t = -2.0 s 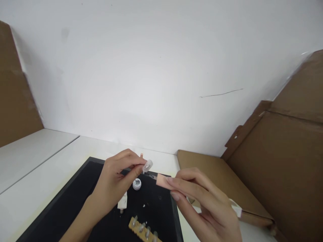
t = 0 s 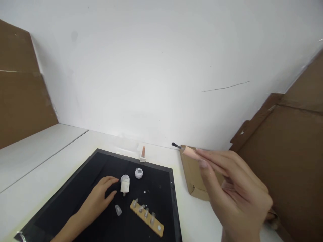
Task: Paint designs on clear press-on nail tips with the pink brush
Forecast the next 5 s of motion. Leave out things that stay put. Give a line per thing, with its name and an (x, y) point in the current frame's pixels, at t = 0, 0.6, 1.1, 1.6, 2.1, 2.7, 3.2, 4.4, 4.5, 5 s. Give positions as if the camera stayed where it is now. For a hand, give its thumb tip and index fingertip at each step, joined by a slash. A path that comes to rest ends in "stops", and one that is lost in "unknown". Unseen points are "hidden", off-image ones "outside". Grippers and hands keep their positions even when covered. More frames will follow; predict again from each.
pink-handled polish brush: (196, 155) (196, 155) (197, 157) (197, 157) (197, 157) (191, 159) (172, 156) (162, 151) stops
open white square polish bottle: (125, 187) (125, 182) (125, 178) (124, 171) (128, 170) (142, 145) (141, 147) (143, 153) stops
left hand: (113, 189)/(121, 181) (124, 185)/(127, 180) (124, 180)/(127, 179) (124, 171)/(126, 171) (130, 168)/(129, 171) (142, 143)/(145, 143) (139, 144)/(140, 143) (139, 144)/(137, 150) stops
right hand: (200, 160)/(196, 149) (200, 160)/(195, 149) (200, 160)/(195, 151) (201, 159)/(194, 150) (201, 159)/(194, 153) (194, 160)/(187, 155) (176, 161)/(169, 151) (170, 158)/(156, 146) stops

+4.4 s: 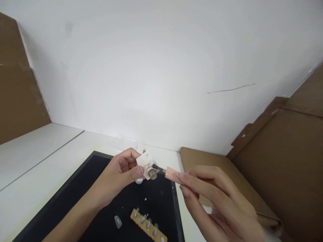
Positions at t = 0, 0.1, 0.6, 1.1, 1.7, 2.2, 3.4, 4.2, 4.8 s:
pink-handled polish brush: (180, 178) (179, 178) (179, 178) (180, 177) (180, 176) (179, 177) (169, 179) (169, 180) (174, 184)
open white square polish bottle: (147, 165) (147, 165) (148, 164) (139, 162) (132, 157) (133, 150) (135, 152) (135, 152) (132, 153)
left hand: (147, 166)/(143, 169) (148, 165)/(143, 168) (148, 165)/(144, 168) (141, 157)/(139, 165) (136, 151)/(139, 161) (136, 151)/(136, 151) (140, 159)/(135, 152) (140, 160)/(134, 153) (138, 154)/(133, 151)
right hand: (188, 185)/(173, 173) (188, 184)/(173, 172) (188, 185)/(173, 172) (187, 183)/(174, 173) (184, 180)/(173, 171) (185, 182)/(172, 171) (174, 177)/(166, 173) (175, 178)/(164, 174) (182, 180)/(170, 178)

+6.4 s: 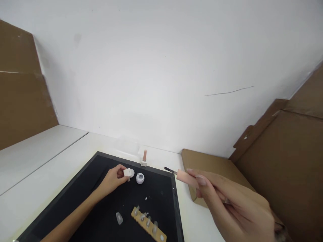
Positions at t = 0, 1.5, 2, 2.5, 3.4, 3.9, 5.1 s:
pink-handled polish brush: (193, 182) (189, 179) (189, 180) (190, 179) (194, 174) (179, 167) (178, 165)
clear nail tip on a metal holder: (120, 218) (120, 218) (120, 218) (123, 195) (154, 172) (149, 168) (149, 169)
left hand: (128, 177)/(127, 173) (120, 180)/(127, 177) (115, 227)/(124, 213) (125, 198)/(125, 199) (154, 170)/(155, 177) (147, 164)/(153, 169) (141, 162)/(150, 167)
right hand: (196, 176)/(187, 175) (194, 176)/(183, 176) (194, 173)/(183, 175) (192, 173)/(183, 176) (192, 172)/(190, 167) (184, 165)/(176, 161) (182, 162)/(173, 161)

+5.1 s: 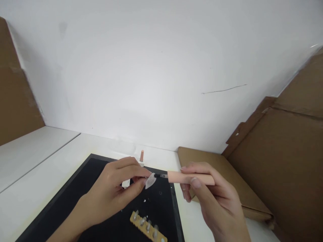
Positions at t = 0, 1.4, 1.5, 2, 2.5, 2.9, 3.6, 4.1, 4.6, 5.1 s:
pink-handled polish brush: (185, 178) (180, 181) (185, 180) (179, 188) (182, 188) (181, 196) (186, 195) (185, 189) (176, 192) (181, 195)
left hand: (140, 174)/(152, 180) (154, 181)/(152, 187) (153, 181)/(152, 188) (150, 177)/(157, 182) (147, 176)/(157, 182) (141, 172)/(151, 175) (143, 175)/(155, 178) (144, 175)/(153, 178) (149, 173)/(154, 179) (150, 175)/(154, 181)
right hand: (191, 174)/(179, 172) (179, 174)/(174, 175) (185, 175)/(179, 175) (178, 183)/(175, 183) (181, 188)/(177, 188) (180, 192)/(174, 191) (184, 194)/(177, 192) (183, 188)/(175, 184) (179, 190)/(169, 192) (181, 193)/(172, 193)

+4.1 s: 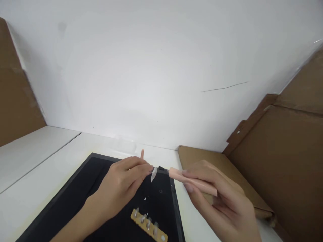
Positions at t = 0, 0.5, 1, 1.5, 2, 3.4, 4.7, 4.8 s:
pink-handled polish brush: (186, 179) (177, 183) (182, 185) (180, 179) (182, 187) (186, 180) (188, 182) (185, 184)
clear nail tip on a metal holder: (154, 174) (157, 173) (157, 175) (160, 180) (158, 177) (151, 170) stops
left hand: (145, 168)/(155, 171) (151, 167)/(155, 172) (151, 168)/(156, 174) (152, 174)/(158, 179) (151, 174)/(155, 177) (153, 173)/(154, 177) (152, 168)/(153, 175) (154, 169)/(155, 175)
right hand: (185, 179)/(177, 175) (180, 181)/(170, 181) (182, 183)/(173, 182) (180, 178)/(170, 177) (180, 184)/(172, 185) (183, 178)/(181, 177) (184, 179)/(183, 177) (180, 182)/(181, 177)

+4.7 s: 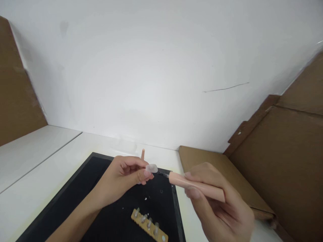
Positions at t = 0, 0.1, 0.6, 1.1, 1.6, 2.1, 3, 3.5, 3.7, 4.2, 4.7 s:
pink-handled polish brush: (190, 184) (187, 187) (184, 188) (188, 183) (185, 193) (184, 184) (177, 187) (180, 189) (184, 180) (186, 187) (185, 193)
left hand: (154, 170)/(154, 176) (155, 171)/(156, 176) (153, 170)/(157, 174) (150, 170)/(153, 172) (150, 166)/(152, 167) (149, 165)/(150, 166) (159, 161)/(155, 160) (160, 164)/(157, 167) (155, 162)/(156, 170) (159, 167)/(157, 172) (157, 162)/(156, 168)
right hand: (186, 181)/(184, 179) (182, 184)/(182, 179) (181, 188)/(180, 183) (183, 181)/(184, 174) (181, 188)/(179, 188) (181, 184)/(179, 179) (174, 186)/(171, 182) (178, 188)/(176, 182) (181, 181)/(177, 174) (182, 185)/(179, 180) (180, 191)/(178, 184)

